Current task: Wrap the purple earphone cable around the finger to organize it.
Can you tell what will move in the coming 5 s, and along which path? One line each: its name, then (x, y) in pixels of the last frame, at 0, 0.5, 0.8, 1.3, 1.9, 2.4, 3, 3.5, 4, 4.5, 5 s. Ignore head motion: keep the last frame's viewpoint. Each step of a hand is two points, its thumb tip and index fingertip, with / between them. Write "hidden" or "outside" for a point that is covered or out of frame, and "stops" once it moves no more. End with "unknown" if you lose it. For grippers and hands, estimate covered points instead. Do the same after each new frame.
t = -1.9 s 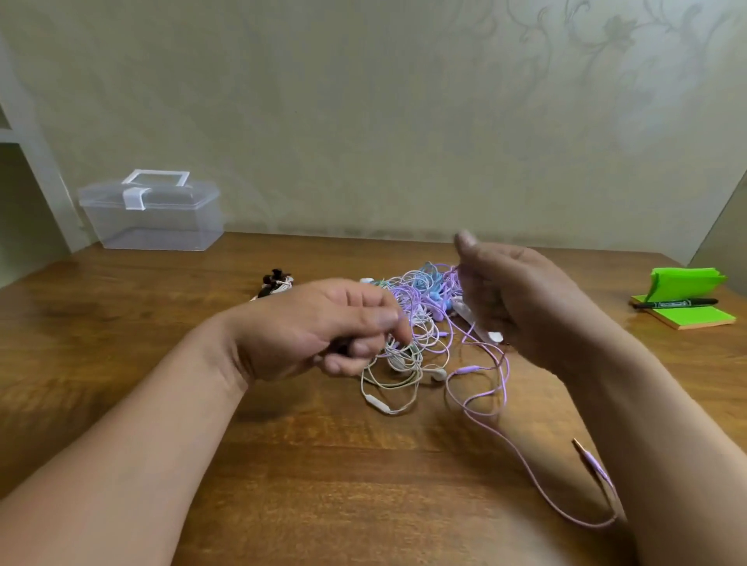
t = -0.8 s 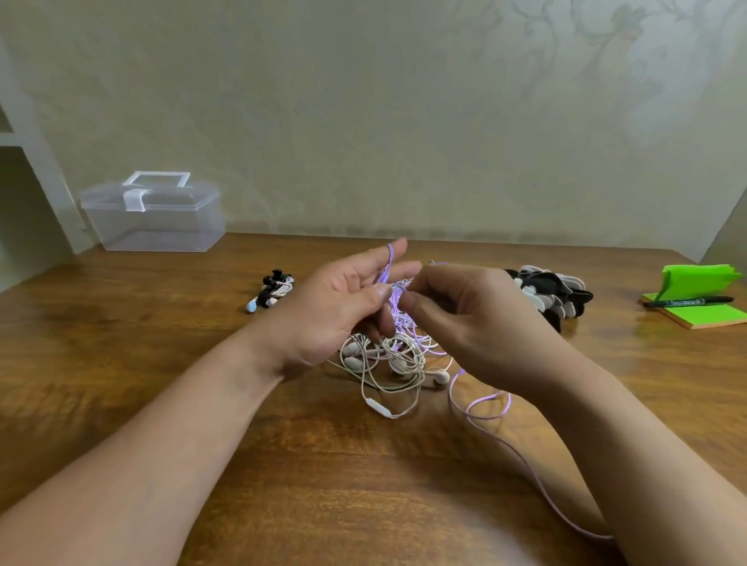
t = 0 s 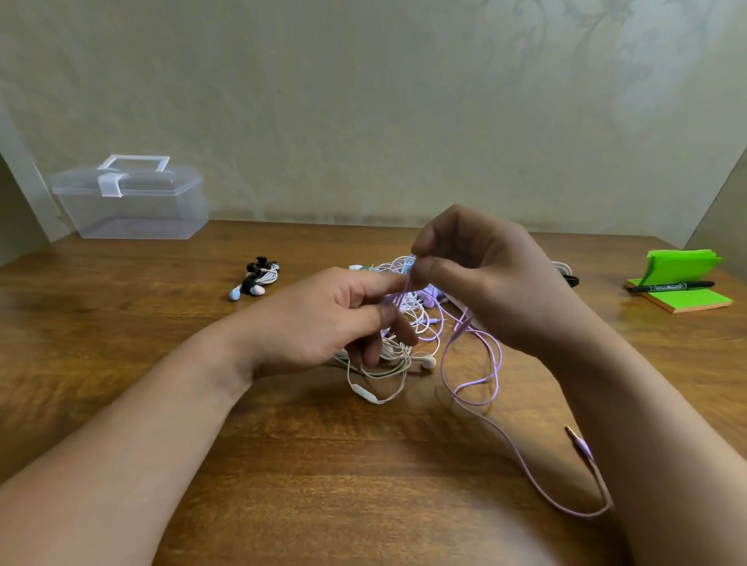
purple earphones: (403, 294) (400, 279) (379, 255) (374, 256) (402, 264) (373, 251) (397, 294) (415, 330) (364, 227) (380, 269) (404, 294)
left hand: (394, 311)/(426, 312) (394, 304)/(434, 265) (387, 272)/(415, 229) (370, 277)/(394, 235) (398, 295)/(438, 257) (379, 274)/(392, 220) (397, 301)/(428, 277) (405, 347)/(420, 362) (364, 236)/(382, 202) (381, 284)/(401, 256) (404, 313)/(420, 320)
right hand: (424, 269)/(421, 258) (434, 249)/(421, 255) (396, 255)/(394, 284) (398, 276)/(404, 285) (411, 263)/(412, 274) (386, 283)/(396, 309) (404, 266)/(414, 275) (414, 287)/(419, 297) (399, 275)/(383, 294) (399, 275)/(406, 293) (408, 261)/(412, 264)

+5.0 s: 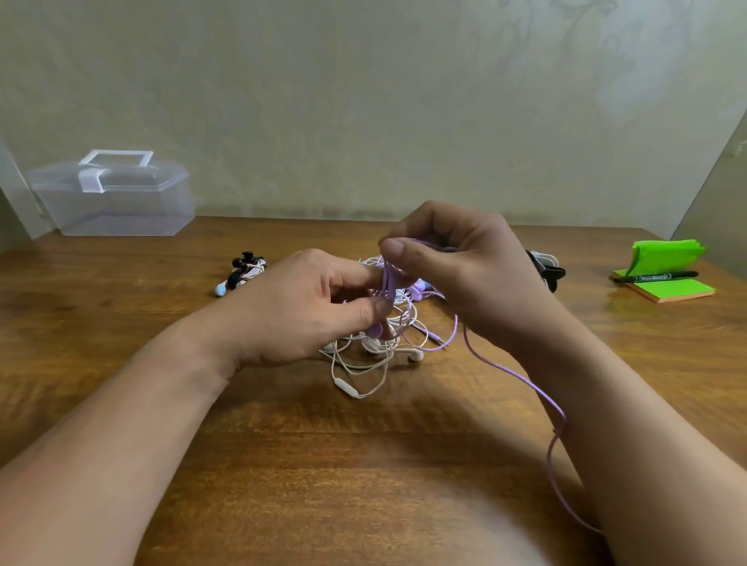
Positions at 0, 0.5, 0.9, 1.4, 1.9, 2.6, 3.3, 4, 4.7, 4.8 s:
purple earphones: (388, 286) (339, 221) (378, 284) (343, 224) (395, 285) (365, 248) (370, 228) (389, 248) (358, 230) (356, 231)
left hand: (388, 305)/(404, 311) (343, 238)/(362, 209) (375, 307)/(399, 307) (341, 243)/(357, 211) (381, 301)/(399, 324) (357, 274)/(376, 240) (367, 244)/(396, 232) (376, 275)/(385, 279) (352, 240)/(372, 252) (352, 243)/(372, 253)
right hand: (392, 252)/(396, 255) (363, 286)/(366, 308) (395, 248)/(413, 267) (365, 277)/(357, 297) (411, 234)/(419, 251) (382, 265)/(396, 279) (380, 254)/(373, 275) (390, 271)/(387, 268) (489, 267)/(478, 257) (487, 266)/(480, 261)

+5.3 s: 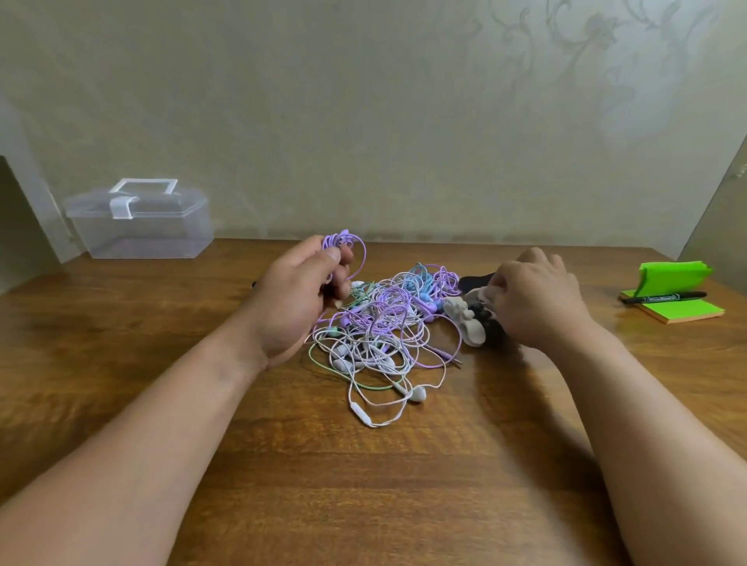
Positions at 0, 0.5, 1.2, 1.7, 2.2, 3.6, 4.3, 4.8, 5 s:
purple earphones: (340, 245) (367, 257) (395, 259) (406, 286) (389, 271) (403, 275) (403, 299) (392, 297) (395, 298)
white cable clip: hidden (418, 295) (423, 289) (430, 307) (417, 296) (424, 290) (422, 294) (404, 289) (408, 288)
left hand: (332, 253)/(346, 265) (357, 263)/(362, 278) (383, 262)/(378, 293) (444, 330)/(447, 306) (399, 297)/(381, 299) (398, 288)/(419, 282) (396, 293)/(403, 294) (380, 283)/(394, 296) (393, 287)/(398, 296)
right hand: (492, 282)/(495, 285) (408, 261)/(397, 278) (424, 244)/(414, 272) (423, 250)/(391, 259) (397, 327)/(382, 251) (403, 285)/(416, 269) (420, 290)/(408, 264) (397, 292)/(407, 303) (402, 291)/(408, 301)

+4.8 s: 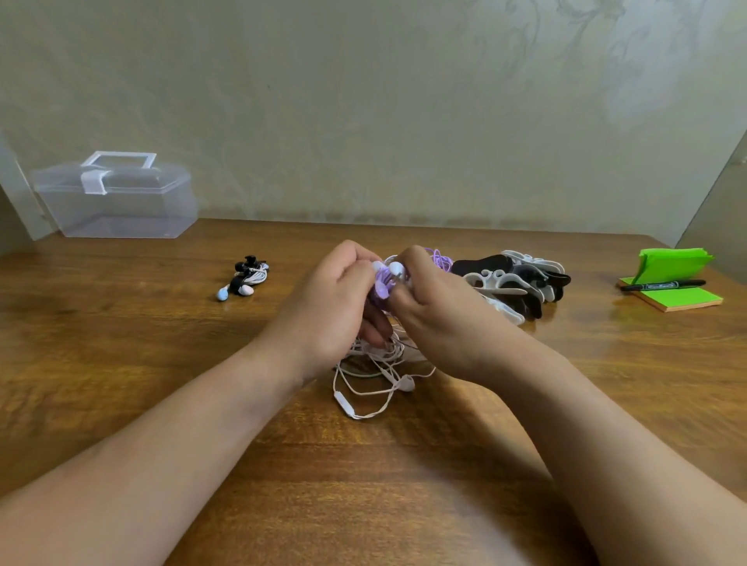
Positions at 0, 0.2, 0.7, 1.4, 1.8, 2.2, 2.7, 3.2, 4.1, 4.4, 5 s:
purple earphones: (383, 280) (385, 281) (376, 278) (371, 292) (382, 297) (383, 294) (385, 300) (394, 301) (397, 301) (393, 303) (389, 278)
white cable clip: (396, 271) (399, 270) (381, 263) (372, 264) (401, 287) (407, 291) (412, 313) (414, 311) (409, 319) (406, 322) (386, 289)
left hand: (369, 264)/(384, 279) (384, 269)/(389, 278) (371, 260)/(372, 268) (369, 268)/(368, 273) (373, 275)/(379, 282) (378, 265)/(384, 282) (391, 314)/(400, 300) (397, 315)/(410, 304) (392, 316)/(404, 306) (389, 315)/(396, 311) (374, 282)/(374, 282)
right hand: (388, 274)/(398, 287) (393, 273)/(399, 284) (383, 277)/(388, 265) (387, 264)/(389, 263) (403, 256)/(405, 262) (404, 254)/(406, 260) (391, 273)/(391, 274) (403, 264)/(405, 265) (416, 268)/(424, 271) (419, 276)/(407, 281) (410, 267)/(422, 273)

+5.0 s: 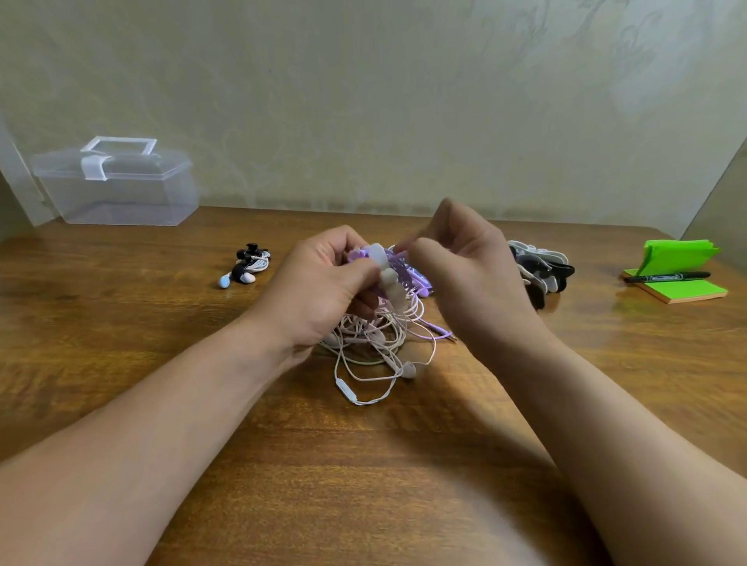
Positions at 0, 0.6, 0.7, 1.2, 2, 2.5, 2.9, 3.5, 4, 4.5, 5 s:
purple earphones: (391, 264) (369, 263) (368, 263) (381, 249) (381, 232) (334, 248) (227, 235) (243, 265) stops
white cable clip: (388, 275) (385, 269) (386, 267) (376, 247) (396, 237) (364, 236) (240, 217) (251, 242) (259, 262) stops
purple earphones: hidden hidden hidden hidden hidden hidden hidden (375, 287) (375, 287) (377, 278) (403, 160)
left hand: (376, 269)/(375, 269) (383, 267)/(379, 255) (389, 273)/(389, 245) (391, 252)/(379, 241) (374, 238)/(375, 224) (348, 241)/(347, 245) (223, 201)/(233, 208) (276, 246)/(283, 210) (306, 284)/(328, 277) (354, 271)/(344, 285) (393, 124)/(394, 123)
right hand: (411, 254)/(424, 259) (407, 260)/(399, 248) (409, 258)/(401, 251) (408, 244)/(409, 249) (388, 247)/(387, 230) (362, 250)/(357, 229) (251, 216)/(259, 221) (368, 212)/(362, 216) (437, 283)/(424, 281) (426, 265)/(402, 261) (372, 194)/(387, 155)

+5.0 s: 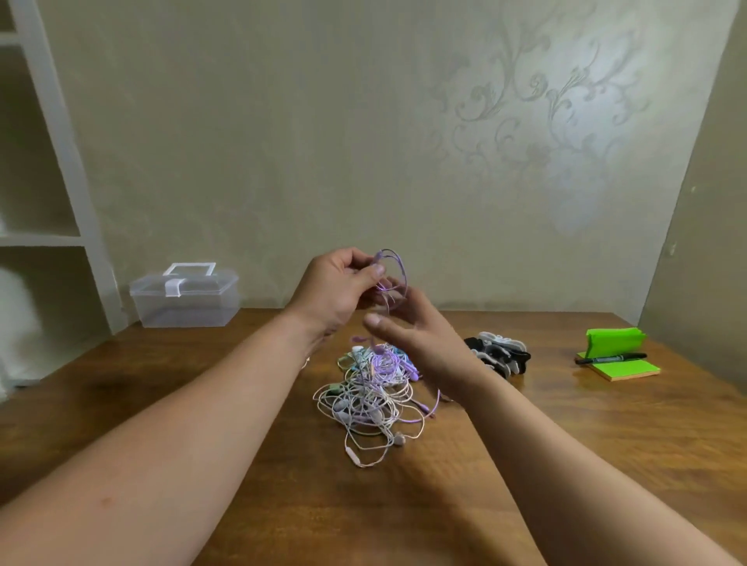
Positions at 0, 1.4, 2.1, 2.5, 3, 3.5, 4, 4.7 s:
purple earphones: (390, 284) (450, 369) (483, 351) (482, 316) (436, 344) (382, 368) (360, 388) (330, 328)
left hand: (379, 271)/(380, 272) (411, 377)/(406, 394) (396, 334)/(397, 340) (384, 312)/(390, 319) (453, 323)/(452, 341) (382, 347)/(382, 374) (361, 384)/(318, 439) (261, 333)/(253, 370)
right hand: (367, 317)/(377, 286) (482, 362)/(478, 362) (507, 284)/(491, 317) (524, 282)/(541, 324) (436, 277)/(416, 281) (410, 370)/(422, 382) (395, 415)/(392, 419) (528, 297)/(501, 331)

